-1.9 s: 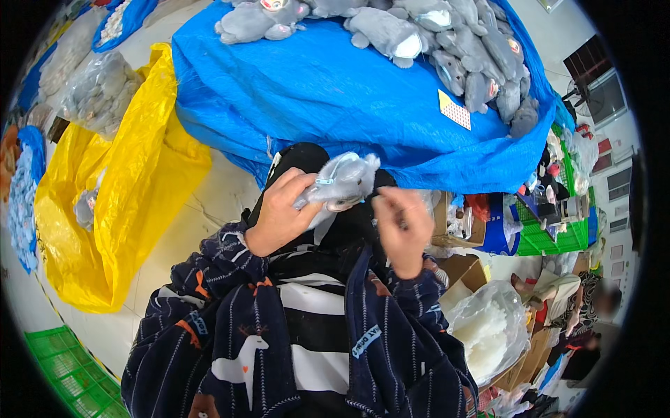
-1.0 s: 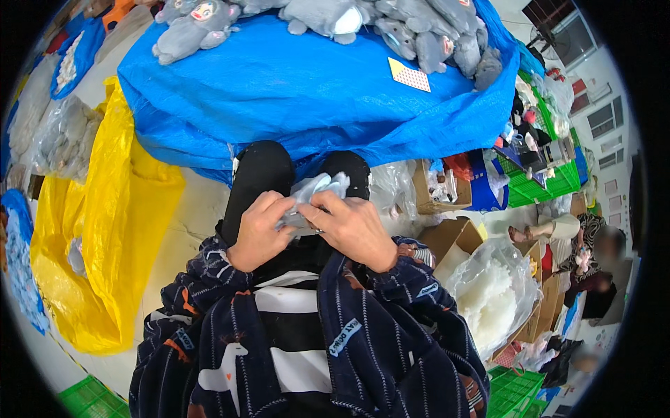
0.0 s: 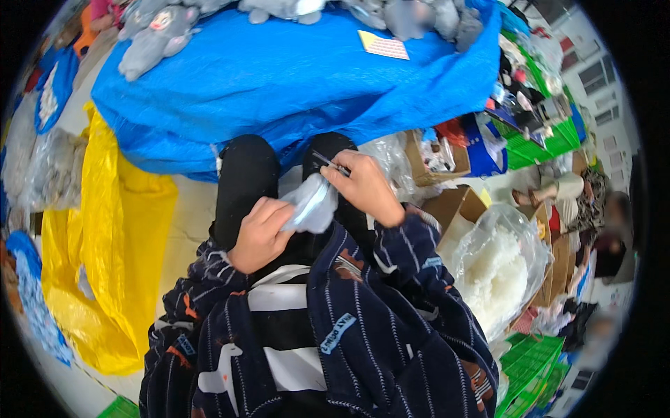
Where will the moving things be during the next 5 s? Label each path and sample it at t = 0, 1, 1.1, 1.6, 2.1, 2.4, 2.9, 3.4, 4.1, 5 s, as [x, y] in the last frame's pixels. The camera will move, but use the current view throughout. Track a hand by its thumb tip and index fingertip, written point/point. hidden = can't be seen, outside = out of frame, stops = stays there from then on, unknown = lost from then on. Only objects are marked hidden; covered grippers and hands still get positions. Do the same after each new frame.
grey plush bear doll: [311, 205] [285, 197] [285, 195] [292, 175] [276, 168] [270, 156] [272, 180] [282, 208] [288, 210] [277, 219]
metal thread snips: [331, 164] [344, 140] [336, 160] [336, 148] [332, 144] [330, 141] [292, 173] [274, 177] [301, 124] [285, 167]
left hand: [289, 226]/[294, 211] [237, 173]/[258, 174] [236, 170]/[258, 170] [277, 207]/[282, 185] [260, 199]/[259, 174] [250, 189]/[249, 168] [231, 184]/[229, 164] [249, 197]/[259, 189] [259, 201]/[268, 193] [253, 203]/[262, 196]
right hand: [325, 173]/[329, 166] [323, 144]/[318, 147] [313, 173]/[312, 160] [306, 152]/[314, 149] [306, 149]/[307, 147] [309, 147]/[313, 155] [281, 193]/[283, 163] [273, 187]/[269, 158] [299, 140]/[285, 135] [273, 168]/[280, 168]

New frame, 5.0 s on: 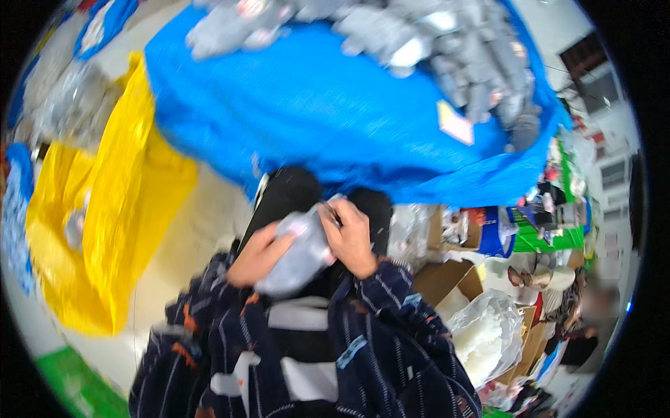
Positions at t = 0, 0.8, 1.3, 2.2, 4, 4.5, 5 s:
grey plush bear doll: [298, 251] [81, 183] stops
grey plush bear doll: [383, 38] [383, 34] [350, 219] [335, 277] [351, 258] [347, 261] [350, 251]
metal thread snips: [334, 214] [415, 71] [357, 266] [342, 268] [370, 241] [385, 243] [318, 266]
left hand: [291, 238]/[299, 232] [188, 187]/[191, 179] [324, 219]/[328, 203] [322, 252]/[328, 251] [318, 272]/[321, 246] [326, 265]/[334, 237] [329, 270]/[337, 231]
right hand: [322, 212]/[329, 214] [397, 66]/[400, 74] [334, 261]/[342, 253] [343, 272]/[343, 266] [360, 243]/[366, 232] [369, 247]/[371, 244] [331, 264]/[330, 254]

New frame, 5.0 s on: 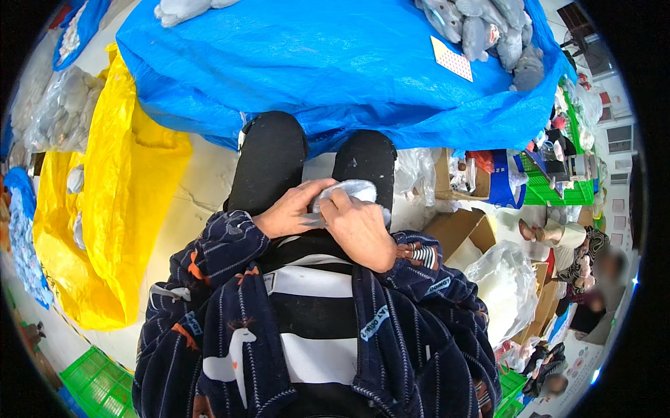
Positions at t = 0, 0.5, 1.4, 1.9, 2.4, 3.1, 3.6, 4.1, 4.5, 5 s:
grey plush bear doll: [348, 199] [349, 194] [347, 199] [349, 205] [343, 205] [336, 191] [359, 198] [366, 199] [365, 200] [333, 181]
metal thread snips: [316, 219] [343, 213] [386, 203] [402, 207] [391, 189] [394, 179] [399, 201] [397, 201] [378, 201] [388, 177]
left hand: [329, 223]/[334, 180] [330, 212]/[342, 176] [321, 205]/[327, 184] [322, 213]/[344, 202] [313, 214]/[330, 200] [306, 198]/[315, 168] [364, 209]/[369, 196] [362, 196]/[365, 192] [365, 193]/[366, 188] [242, 124]/[251, 135]
right hand: [331, 216]/[328, 205] [347, 210]/[342, 194] [371, 204]/[377, 194] [390, 201]/[392, 199] [373, 198]/[372, 200] [367, 181]/[364, 187] [373, 191]/[374, 196] [398, 209]/[396, 195] [377, 208]/[378, 195] [367, 182]/[368, 175]

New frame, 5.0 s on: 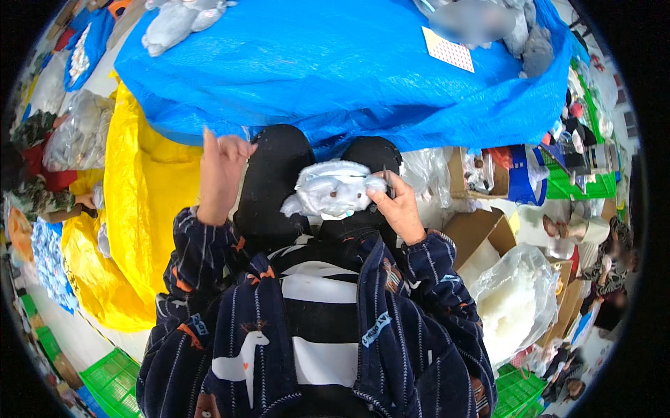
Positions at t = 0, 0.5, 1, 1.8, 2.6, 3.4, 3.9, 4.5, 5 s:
grey plush bear doll: [331, 191] [324, 205] [321, 197] [322, 201] [323, 204] [326, 205] [330, 202] [308, 179] [296, 183]
metal thread snips: [388, 184] [387, 168] [377, 172] [359, 191] [349, 200] [364, 189] [357, 182] [372, 176] [342, 172]
left hand: [232, 144]/[241, 153] [294, 162]/[310, 160] [322, 218]/[313, 169] [322, 225]/[317, 172] [310, 198]/[317, 176] [304, 179]/[321, 171] [329, 229]/[328, 188] [286, 189]/[295, 165] [287, 195]/[275, 163]
right hand: [366, 191]/[368, 183] [365, 171]/[359, 174] [356, 169]/[365, 147] [359, 205]/[362, 178] [348, 201]/[346, 188] [358, 201]/[362, 175] [348, 186]/[355, 184] [348, 183]/[352, 171] [325, 176]/[324, 154]

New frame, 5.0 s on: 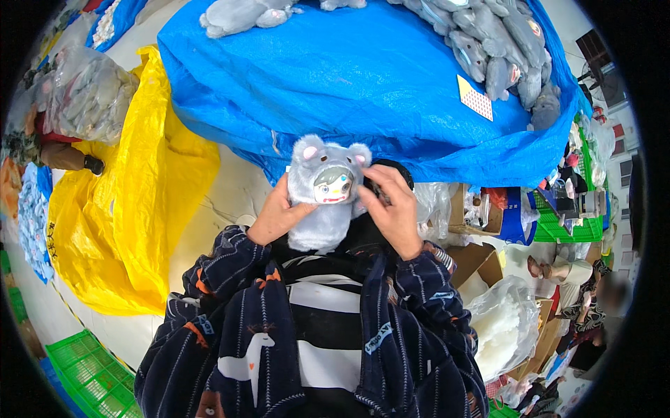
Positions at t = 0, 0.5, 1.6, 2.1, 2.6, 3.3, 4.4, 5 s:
grey plush bear doll: [326, 194] [306, 195] [281, 179] [281, 179] [281, 181] [284, 182] [300, 188] [297, 185]
metal thread snips: [377, 190] [381, 182] [344, 195] [344, 192] [342, 185] [387, 160] [355, 190] [321, 192]
left hand: [316, 204]/[308, 171] [290, 194]/[291, 177] [320, 196]/[320, 185] [322, 195]/[323, 183] [320, 196]/[325, 185] [320, 199]/[323, 188] [265, 196]/[270, 192] [262, 192]/[266, 185]
right hand: [361, 191]/[364, 172] [366, 186]/[364, 189] [341, 202]/[345, 188] [337, 193]/[340, 181] [337, 188]/[340, 173] [391, 159]/[376, 157] [346, 194]/[343, 183] [304, 192]/[309, 191]

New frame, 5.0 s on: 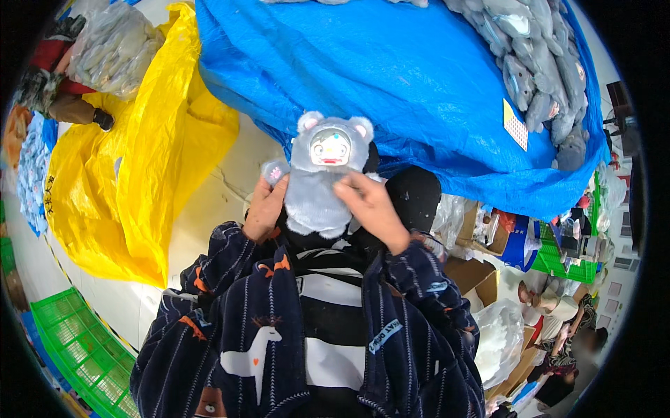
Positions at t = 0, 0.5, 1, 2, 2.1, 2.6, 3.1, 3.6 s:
grey plush bear doll: [325, 175] [314, 158] [335, 154] [67, 132] [67, 132] hidden hidden hidden
grey plush bear doll: [517, 82] [517, 82] [517, 82] [517, 82] [517, 82] [519, 80] [447, 63] [416, 82]
metal thread snips: [354, 188] [376, 167] [389, 166] hidden hidden hidden [469, 80] [434, 136]
left hand: [287, 176]/[291, 169] [292, 181]/[292, 166] [323, 197]/[326, 167] [318, 171]/[320, 160] [361, 211]/[363, 203] [352, 220]/[358, 216] [347, 193]/[351, 191] [368, 83]/[378, 81]
right hand: [336, 186]/[341, 185] [361, 171]/[354, 186] [374, 169]/[365, 184] [514, 98]/[525, 92] [517, 100]/[526, 92] [511, 91]/[520, 82] [466, 96]/[474, 89] [428, 131]/[434, 117]

